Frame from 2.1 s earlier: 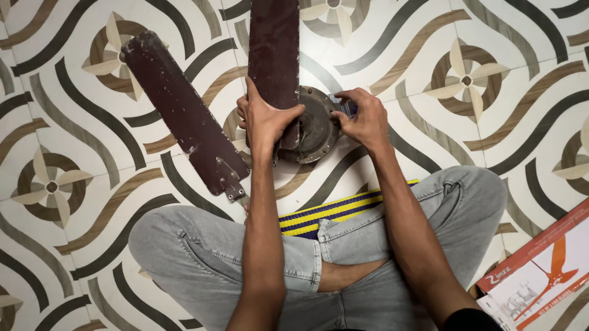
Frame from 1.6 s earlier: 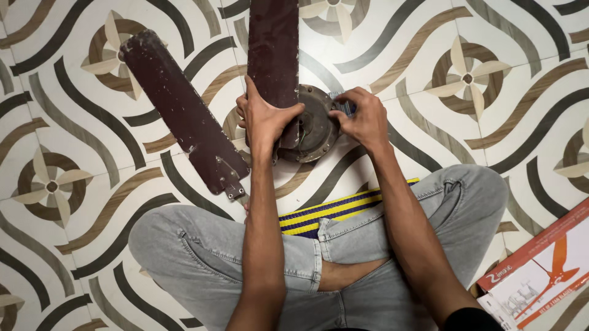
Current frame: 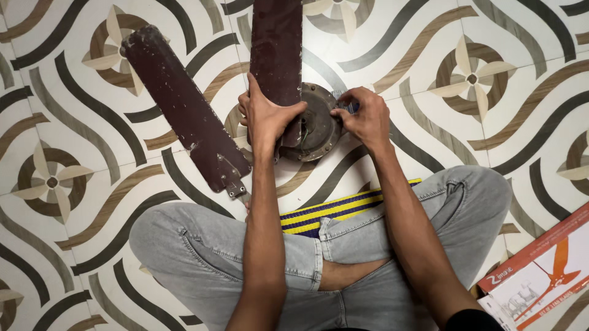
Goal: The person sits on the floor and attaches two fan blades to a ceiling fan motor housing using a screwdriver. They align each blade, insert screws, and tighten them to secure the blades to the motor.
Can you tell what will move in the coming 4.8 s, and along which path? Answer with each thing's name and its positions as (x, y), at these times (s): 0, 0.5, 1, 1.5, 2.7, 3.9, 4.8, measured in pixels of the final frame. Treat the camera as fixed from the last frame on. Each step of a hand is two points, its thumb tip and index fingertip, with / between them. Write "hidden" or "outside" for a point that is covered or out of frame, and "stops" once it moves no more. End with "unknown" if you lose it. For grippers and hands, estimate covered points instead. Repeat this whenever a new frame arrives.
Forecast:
maroon fan blade: (277, 50) (276, 47) (277, 49) (277, 48) (275, 48) (267, 35) (268, 30)
blue-handled screwdriver: (352, 109) (352, 108) (352, 108) (350, 109) (363, 114) (354, 115) (356, 112)
left hand: (304, 110)/(246, 71) (304, 109)/(245, 71) (304, 110)/(246, 72) (305, 109)/(248, 71) (304, 103)/(243, 65) (297, 103)/(238, 62) (298, 99)/(240, 58)
right hand: (331, 112)/(341, 101) (341, 108)/(335, 103) (334, 107)/(339, 103) (334, 108)/(332, 100) (350, 109)/(346, 95) (345, 118)/(338, 110) (346, 114)/(341, 107)

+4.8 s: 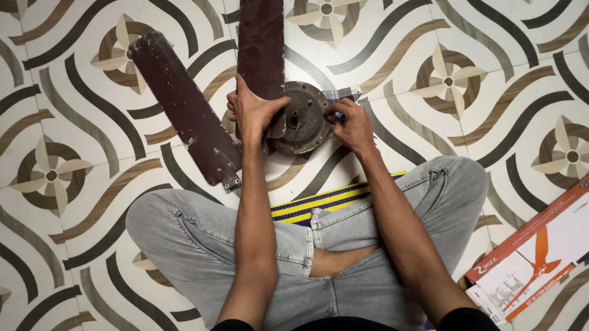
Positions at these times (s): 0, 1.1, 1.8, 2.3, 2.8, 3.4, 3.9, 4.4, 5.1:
maroon fan blade: (261, 46) (261, 49) (261, 53) (262, 53) (263, 55) stops
blue-handled screwdriver: (339, 116) (339, 117) (338, 117) (337, 118) (336, 118) (349, 124) (360, 129) hidden hidden
small metal screw: hidden (325, 119) (326, 119) (325, 118) (324, 117) (317, 118) (311, 117) (320, 117) (312, 119)
right hand: (330, 118)/(326, 112) (325, 122)/(330, 116) (328, 121)/(329, 116) (329, 119)/(326, 115) (328, 118)/(329, 112) (323, 122)/(317, 115) (322, 127)/(311, 114) (323, 117)/(318, 102) (315, 123)/(315, 117)

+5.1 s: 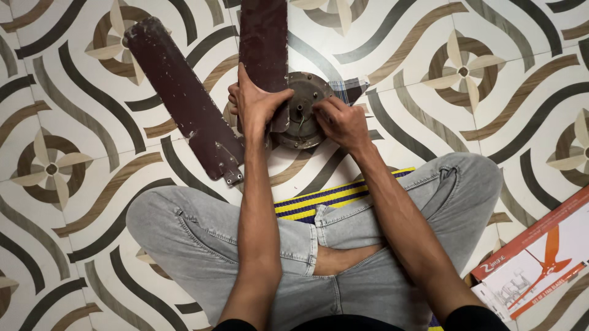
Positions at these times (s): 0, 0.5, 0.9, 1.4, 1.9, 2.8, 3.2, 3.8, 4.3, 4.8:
maroon fan blade: (264, 42) (263, 41) (262, 42) (262, 42) (263, 42) (314, 33) (383, 33) (448, 66) stops
blue-handled screwdriver: hidden (368, 111) (368, 109) hidden hidden (372, 106) (377, 123) (379, 131) (377, 131) (377, 135)
left hand: (291, 97)/(238, 61) (291, 97)/(238, 62) (291, 97)/(237, 61) (290, 97)/(237, 60) (290, 96)/(238, 60) (330, 96)/(269, 35) (355, 117)/(326, 42) (304, 139)/(295, 60) (307, 120)/(290, 59) (320, 119)/(306, 63)
right hand: (317, 114)/(317, 107) (316, 116)/(316, 110) (316, 115)/(315, 112) (315, 113)/(318, 106) (317, 114)/(323, 106) (360, 82)/(346, 87) (356, 98)/(364, 110) (403, 82)/(403, 97) (398, 85)/(395, 93) (395, 89)/(393, 97)

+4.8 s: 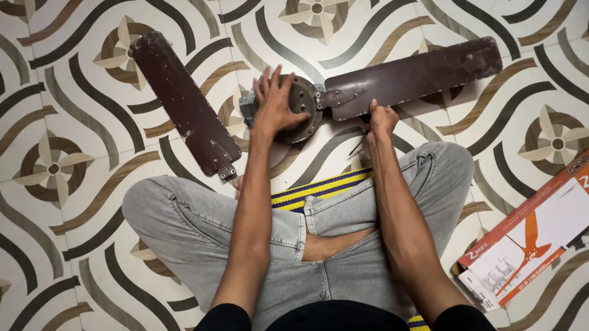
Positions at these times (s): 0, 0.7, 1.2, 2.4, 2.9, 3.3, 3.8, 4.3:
blue-handled screwdriver: (361, 142) (361, 147) (364, 150) (367, 151) (369, 149) (385, 107) (362, 126) (352, 101)
small metal screw: (302, 106) (302, 106) (302, 106) (302, 106) (302, 106) (302, 106) (306, 110) (327, 90)
left hand: (307, 124)/(294, 77) (350, 128)/(364, 91) (371, 113)/(354, 74) (361, 122)/(351, 78) (355, 121)/(350, 78) (355, 124)/(349, 81) (355, 116)/(351, 73) (359, 102)/(352, 78)
right hand: (373, 100)/(372, 107) (375, 102)/(374, 107) (374, 107)/(374, 108) (372, 111)/(375, 117) (385, 111)/(394, 111) (375, 92)/(380, 91) (308, 118)/(308, 110) (333, 98)/(333, 92)

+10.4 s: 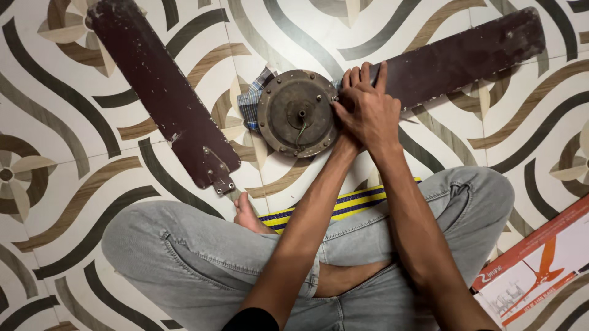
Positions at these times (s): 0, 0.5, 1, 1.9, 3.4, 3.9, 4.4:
blue-handled screwdriver: hidden (386, 84) (363, 97) (356, 91) (346, 88) (347, 87) (343, 89)
left hand: (388, 98)/(382, 61) (394, 105)/(382, 63) (388, 100)/(377, 63) (384, 95)/(383, 66) (375, 93)/(375, 67) (379, 94)/(374, 72) (378, 90)/(374, 64)
right hand: (337, 105)/(345, 93) (366, 81)/(376, 60) (352, 103)/(375, 102) (352, 94)/(369, 88) (343, 88)/(357, 83) (336, 89)/(358, 78) (343, 95)/(355, 78)

